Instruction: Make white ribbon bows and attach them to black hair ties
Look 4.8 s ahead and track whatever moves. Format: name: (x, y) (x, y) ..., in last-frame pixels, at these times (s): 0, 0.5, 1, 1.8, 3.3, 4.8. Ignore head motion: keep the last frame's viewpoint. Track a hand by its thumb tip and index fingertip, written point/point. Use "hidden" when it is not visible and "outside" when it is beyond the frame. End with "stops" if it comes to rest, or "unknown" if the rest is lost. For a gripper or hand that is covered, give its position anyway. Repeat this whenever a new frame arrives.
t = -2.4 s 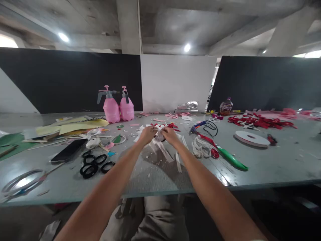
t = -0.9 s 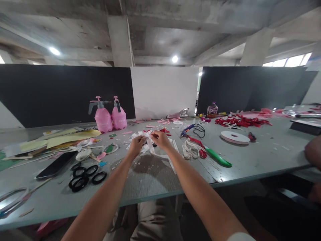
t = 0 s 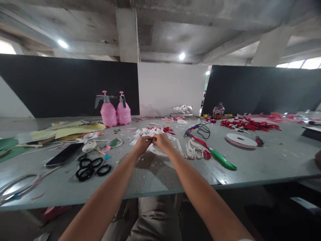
right hand: (154, 140)/(154, 141) (156, 140)/(154, 142) (154, 140)/(150, 139) (153, 141)/(153, 142) (152, 140)/(151, 139) (155, 137)/(152, 134)

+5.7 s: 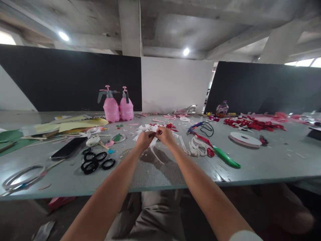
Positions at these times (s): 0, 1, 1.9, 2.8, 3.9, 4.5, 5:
right hand: (156, 133)/(156, 134) (160, 124)/(160, 128) (157, 129)/(161, 134) (158, 135)/(161, 137) (156, 131)/(157, 135) (155, 132)/(157, 137) (157, 130)/(156, 132)

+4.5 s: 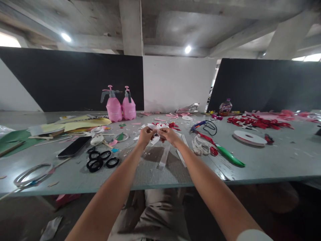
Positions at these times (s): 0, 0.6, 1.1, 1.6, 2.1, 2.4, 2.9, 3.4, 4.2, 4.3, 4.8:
white ribbon strip: (157, 137) (157, 137) (156, 141) (156, 141) (157, 136) (156, 136) (156, 139) (160, 144) stops

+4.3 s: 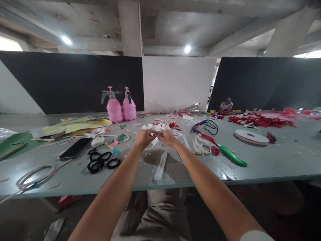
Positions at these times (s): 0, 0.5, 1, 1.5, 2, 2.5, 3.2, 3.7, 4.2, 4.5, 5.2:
white ribbon strip: (161, 145) (162, 145) (162, 145) (162, 145) (162, 145) (162, 145) (162, 144) (162, 144) (161, 140) (160, 140) (150, 134)
left hand: (155, 134)/(157, 132) (155, 135)/(157, 131) (156, 134)/(157, 130) (156, 134)/(157, 131) (156, 133)/(156, 131) (156, 134)/(156, 131) (156, 134)/(156, 132) (155, 134)/(157, 132) (150, 127)/(154, 134) (154, 128)/(155, 128) (128, 125)/(130, 127)
right hand: (159, 137)/(159, 140) (158, 136)/(158, 140) (159, 135)/(159, 139) (158, 136)/(159, 140) (158, 136)/(158, 140) (159, 136)/(160, 139) (159, 136)/(160, 139) (157, 136)/(159, 140) (159, 131)/(161, 136) (154, 133)/(159, 139) (157, 135)/(158, 139)

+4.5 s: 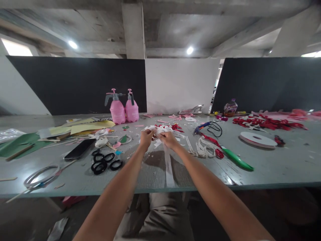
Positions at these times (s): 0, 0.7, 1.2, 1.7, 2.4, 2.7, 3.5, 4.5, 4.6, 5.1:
white ribbon strip: (162, 142) (152, 136) (153, 129) (163, 135) (163, 142) (164, 143) (163, 144) (161, 144) (161, 144) (160, 140)
left hand: (157, 129)/(157, 130) (131, 126)/(133, 128) (126, 129)/(128, 130) (159, 130)/(160, 129) (160, 132)/(158, 138) (162, 135)/(161, 137) (161, 138)/(161, 139) (161, 137)/(162, 138) (160, 137)/(162, 138) (159, 131)/(158, 132)
right hand: (157, 134)/(162, 141) (160, 137)/(161, 141) (169, 128)/(168, 129) (166, 131)/(165, 133) (162, 135)/(160, 134) (162, 136)/(164, 140) (160, 138)/(162, 138) (161, 138)/(163, 138) (161, 138)/(163, 138) (163, 132)/(161, 138)

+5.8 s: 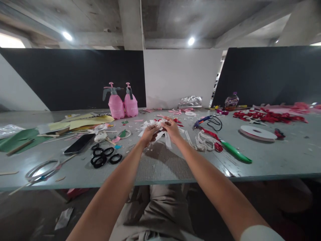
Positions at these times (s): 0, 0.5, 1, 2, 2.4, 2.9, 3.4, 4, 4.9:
left hand: (160, 128)/(160, 129) (161, 129)/(156, 135) (159, 132)/(156, 138) stops
right hand: (162, 123)/(163, 118) (162, 128)/(159, 128) (161, 132)/(161, 133) (164, 128)/(162, 127) (161, 131)/(160, 132) (161, 132)/(161, 133) (161, 129)/(159, 129) (161, 130)/(160, 131) (164, 129)/(163, 129)

